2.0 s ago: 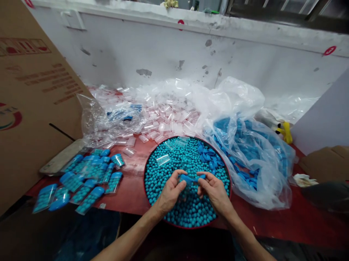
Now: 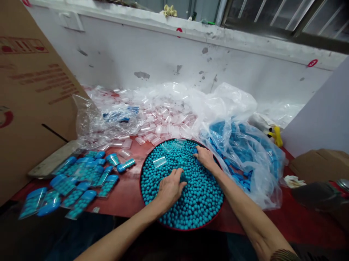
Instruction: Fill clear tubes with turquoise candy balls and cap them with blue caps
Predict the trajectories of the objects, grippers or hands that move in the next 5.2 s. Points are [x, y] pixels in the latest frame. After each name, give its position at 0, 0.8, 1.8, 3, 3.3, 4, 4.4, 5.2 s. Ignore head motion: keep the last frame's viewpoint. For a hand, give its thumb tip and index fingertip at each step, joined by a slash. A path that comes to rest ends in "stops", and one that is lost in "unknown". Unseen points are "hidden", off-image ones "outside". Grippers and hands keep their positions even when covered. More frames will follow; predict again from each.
clear candy tube: [182, 178] [183, 178] [182, 184] [182, 188] [167, 181] [121, 183] stops
blue cap: hidden [187, 170] [183, 178] [181, 178] [169, 174] [123, 175] stops
left hand: [184, 183]/[184, 174] [183, 180]/[185, 176] [184, 181]/[185, 174] [185, 182]/[185, 178] [167, 177]/[168, 171] [183, 176]/[182, 168] [187, 175]/[184, 170] [190, 180]/[187, 173]
right hand: [195, 155]/[196, 149] [194, 174]/[188, 166] [190, 185]/[185, 186] [177, 198]/[180, 174] [177, 199]/[180, 173] [200, 164]/[194, 158] [200, 170]/[194, 164] [197, 182]/[194, 178]

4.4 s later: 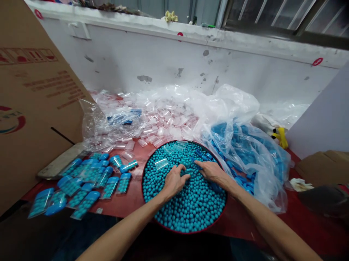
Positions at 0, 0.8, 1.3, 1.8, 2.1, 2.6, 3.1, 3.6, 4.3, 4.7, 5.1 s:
clear candy tube: [184, 173] [187, 179] [189, 178] [186, 180] [186, 183] [187, 185] [187, 187] [188, 186] [185, 190] [124, 177] [109, 186]
blue cap: hidden [193, 177] [194, 174] [189, 173] [188, 176] [188, 180] [188, 180] [190, 180] [185, 179] [129, 169] [113, 175]
left hand: [188, 176]/[186, 171] [191, 181]/[189, 175] [189, 179]/[189, 177] [189, 180]/[190, 174] [189, 181]/[190, 171] [190, 187]/[192, 177] [191, 186]/[192, 178] [192, 185]/[191, 173] [190, 183]/[190, 179] [132, 172]/[131, 164] [173, 175]/[175, 167]
right hand: [202, 171]/[196, 165] [199, 183]/[195, 179] [199, 177]/[195, 170] [193, 177]/[184, 173] [194, 179]/[189, 183] [194, 185]/[192, 190] [195, 186]/[192, 193] [197, 176]/[195, 170] [179, 200]/[182, 174] [203, 167]/[200, 163] [204, 174]/[202, 175]

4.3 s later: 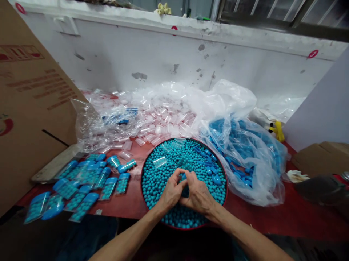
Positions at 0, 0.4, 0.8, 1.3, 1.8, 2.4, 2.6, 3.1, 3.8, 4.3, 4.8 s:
clear candy tube: [185, 188] [122, 177] [106, 185] stops
blue cap: [184, 176] [127, 170] [110, 175] stops
clear candy tube: hidden [186, 168] [186, 168] [186, 169] [183, 170] [184, 172] [182, 172] [186, 179] [186, 181] [188, 184] [185, 182]
blue cap: hidden hidden hidden hidden hidden [198, 157] [198, 163] [188, 170] [187, 174] [190, 178] [185, 175]
left hand: [189, 180]/[189, 176] [130, 172]/[128, 165] [172, 173]/[173, 165] [188, 173]/[188, 167] [185, 172]/[184, 169] [185, 175]/[186, 174] [184, 175]/[186, 173] [188, 178]/[187, 167] [189, 180]/[189, 170] [190, 186]/[193, 174] [188, 180]/[189, 174]
right hand: [179, 197]/[181, 172] [202, 163]/[199, 160] [203, 171]/[201, 172] [209, 189]/[199, 187] [204, 163]/[207, 167] [197, 159]/[200, 159] [197, 165]/[195, 163] [191, 172]/[188, 170] [197, 182]/[189, 182] [195, 182]/[190, 182] [192, 184]/[187, 180]

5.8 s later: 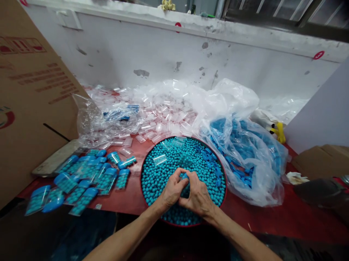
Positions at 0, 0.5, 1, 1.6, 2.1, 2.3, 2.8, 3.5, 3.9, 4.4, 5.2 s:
clear candy tube: [185, 186] [125, 173] [115, 181] stops
blue cap: [184, 175] [131, 165] [119, 173] stops
clear candy tube: hidden hidden [183, 163] [187, 165] [188, 165] [186, 164] [186, 170] [187, 176] [187, 176] [188, 178] [186, 180]
blue cap: hidden hidden hidden hidden [196, 162] [200, 161] [195, 170] [190, 170] [188, 169] [190, 172] [186, 171]
left hand: [190, 179]/[189, 176] [134, 168]/[134, 161] [178, 168]/[179, 162] [191, 167]/[188, 163] [192, 166]/[189, 163] [188, 165]/[187, 165] [190, 172]/[189, 172] [192, 173]/[191, 167] [191, 170]/[189, 166] [194, 175]/[193, 169] [191, 178]/[189, 166]
right hand: [179, 195]/[184, 172] [206, 161]/[206, 159] [202, 162]/[204, 161] [200, 178]/[198, 178] [199, 166]/[196, 162] [202, 165]/[197, 159] [200, 172]/[194, 170] [196, 173]/[191, 173] [194, 170]/[189, 169] [197, 177]/[188, 173] [185, 194]/[186, 166]

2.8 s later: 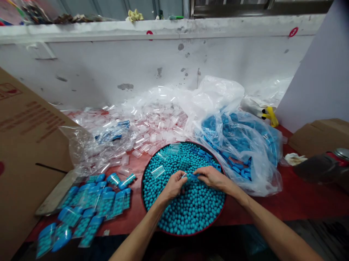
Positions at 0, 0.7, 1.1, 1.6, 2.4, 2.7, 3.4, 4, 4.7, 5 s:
clear candy tube: [184, 178] [186, 184] [185, 185] [186, 188] [184, 190] [187, 195] [170, 197] [121, 206] stops
blue cap: [193, 176] [188, 178] [185, 177] [188, 180] [184, 180] [185, 184] [169, 187] [124, 196] stops
left hand: [189, 179]/[188, 179] [190, 181]/[189, 173] [188, 177]/[187, 173] [191, 183]/[190, 176] [188, 187]/[185, 174] [190, 189]/[188, 179] [172, 189]/[173, 183] [175, 171]/[174, 163] [190, 170]/[188, 166] [186, 169]/[186, 166]
right hand: [198, 177]/[192, 176] [193, 180]/[189, 181] [192, 177]/[187, 177] [195, 184]/[186, 181] [185, 205]/[182, 175] [185, 209]/[182, 179] [173, 216]/[172, 183] [193, 154]/[194, 153] [196, 164]/[194, 163] [198, 167]/[194, 162]

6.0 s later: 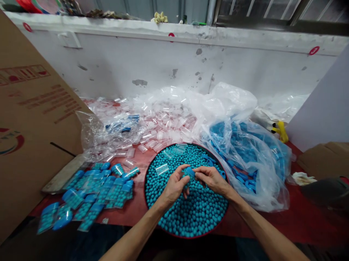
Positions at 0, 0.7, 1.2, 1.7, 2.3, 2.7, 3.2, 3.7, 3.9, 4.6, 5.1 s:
clear candy tube: [187, 179] [187, 183] [187, 187] [189, 192] [137, 180] [105, 180] [106, 187] stops
blue cap: [189, 172] [188, 175] [190, 179] [188, 182] [141, 174] [107, 173] [112, 178] stops
empty clear tube: [162, 169] [162, 169] [162, 169] [162, 169] [162, 169] [162, 169] [165, 175] [169, 181] [173, 181] [178, 169] [179, 168]
left hand: [191, 177]/[189, 166] [188, 179]/[187, 170] [190, 186]/[189, 176] [193, 186]/[193, 180] [142, 179]/[141, 169] [111, 173]/[107, 165] [173, 159]/[170, 152] [170, 177]/[166, 164] [172, 185]/[167, 172] [173, 177]/[175, 166] [173, 173]/[176, 162]
right hand: [195, 174]/[190, 173] [195, 182]/[189, 173] [193, 188]/[189, 174] [186, 202]/[187, 176] [212, 190]/[216, 191] [195, 163]/[193, 161] [172, 158]/[172, 153] [188, 192]/[181, 180] [188, 230]/[177, 218] [187, 167]/[185, 162] [188, 169]/[186, 167]

